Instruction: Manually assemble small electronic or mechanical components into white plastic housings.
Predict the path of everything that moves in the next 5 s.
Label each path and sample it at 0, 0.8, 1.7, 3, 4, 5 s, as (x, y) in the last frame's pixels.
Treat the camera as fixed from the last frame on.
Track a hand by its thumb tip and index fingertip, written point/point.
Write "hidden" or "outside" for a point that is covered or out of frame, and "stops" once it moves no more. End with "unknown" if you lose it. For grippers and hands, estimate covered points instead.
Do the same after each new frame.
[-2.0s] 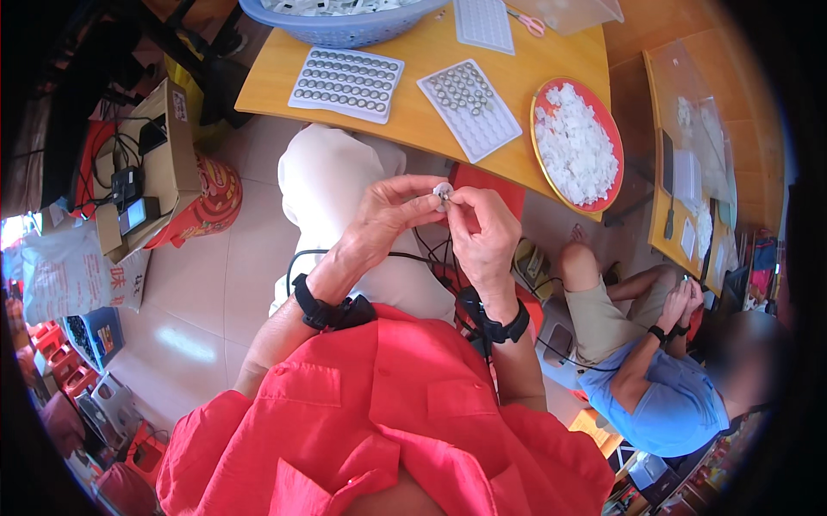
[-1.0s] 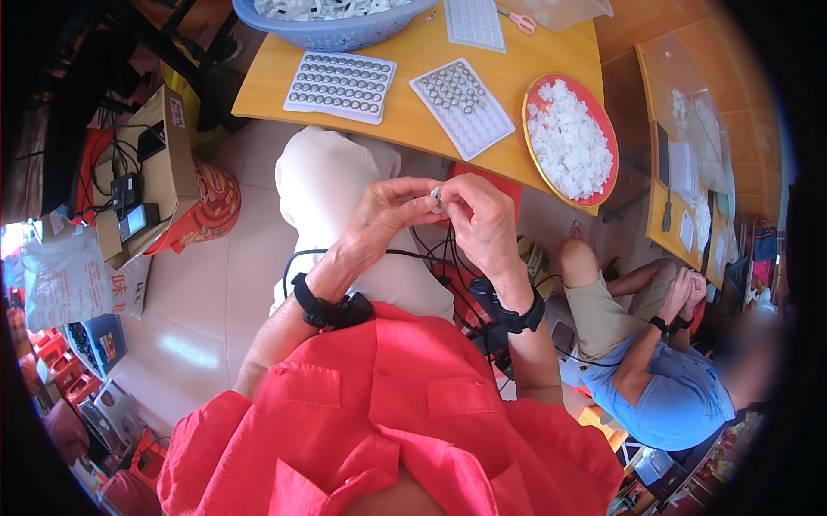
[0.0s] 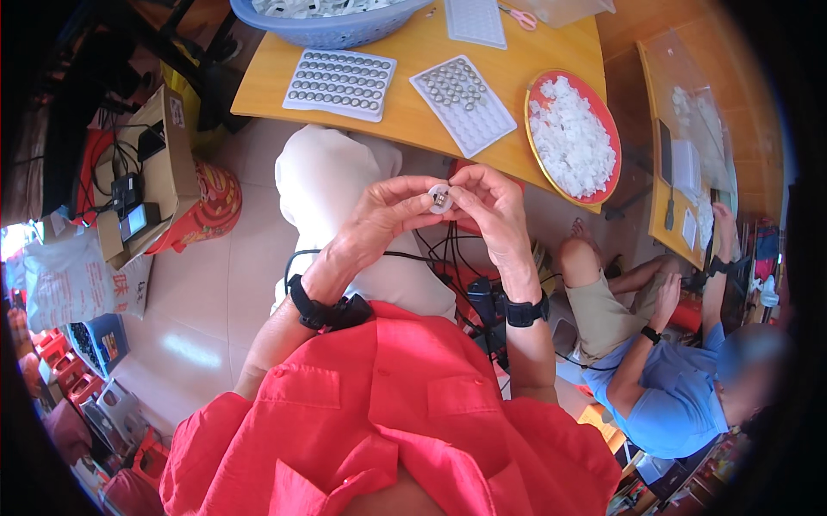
right hand: (450, 193)/(452, 183) (444, 192)/(449, 191) (448, 198)/(453, 186) (445, 202)/(460, 186) (434, 214)/(447, 201) (578, 157)/(581, 152)

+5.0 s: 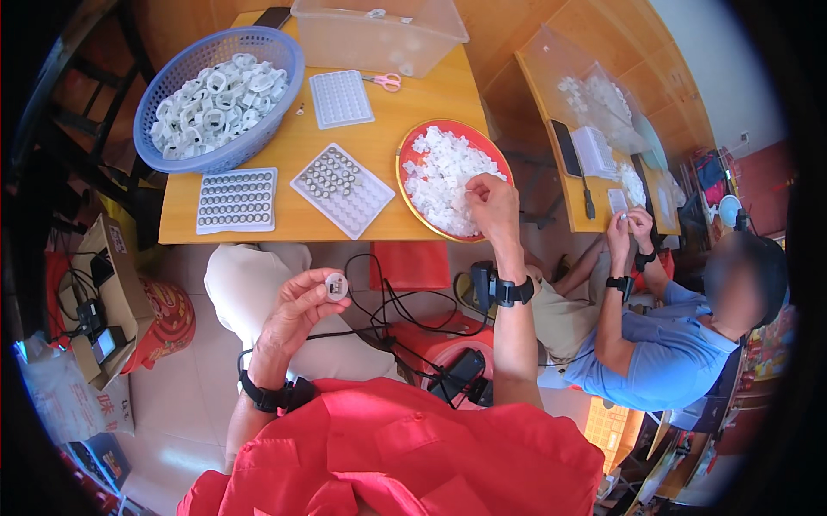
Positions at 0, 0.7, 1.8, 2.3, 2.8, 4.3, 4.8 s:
small white plastic cover: hidden hidden (381, 239) (369, 249) (362, 258) (338, 282) (343, 279)
right hand: (468, 194)/(470, 188) (468, 185)/(467, 181) (386, 239)/(379, 223) (378, 244)/(374, 237) (372, 258)/(366, 251) (348, 280)/(343, 273) (350, 276)/(352, 266)

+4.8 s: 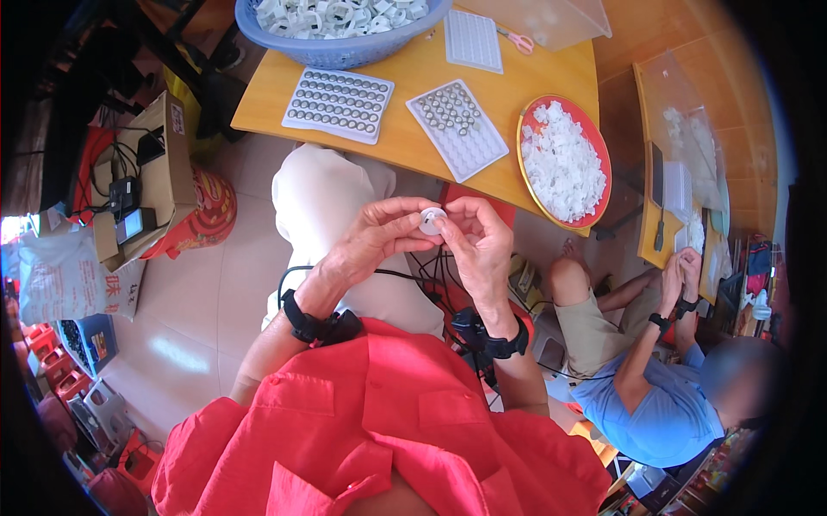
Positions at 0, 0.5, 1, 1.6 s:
round white plastic housing: (433, 221) (425, 207) stops
small white plastic cover: (433, 219) (427, 204) stops
left hand: (416, 212)/(434, 206) (419, 199)/(427, 199) (412, 198)/(419, 194) (412, 199)/(421, 190)
right hand: (441, 218)/(447, 208) (429, 207)/(437, 201) (423, 209)/(426, 199) (425, 200)/(429, 198)

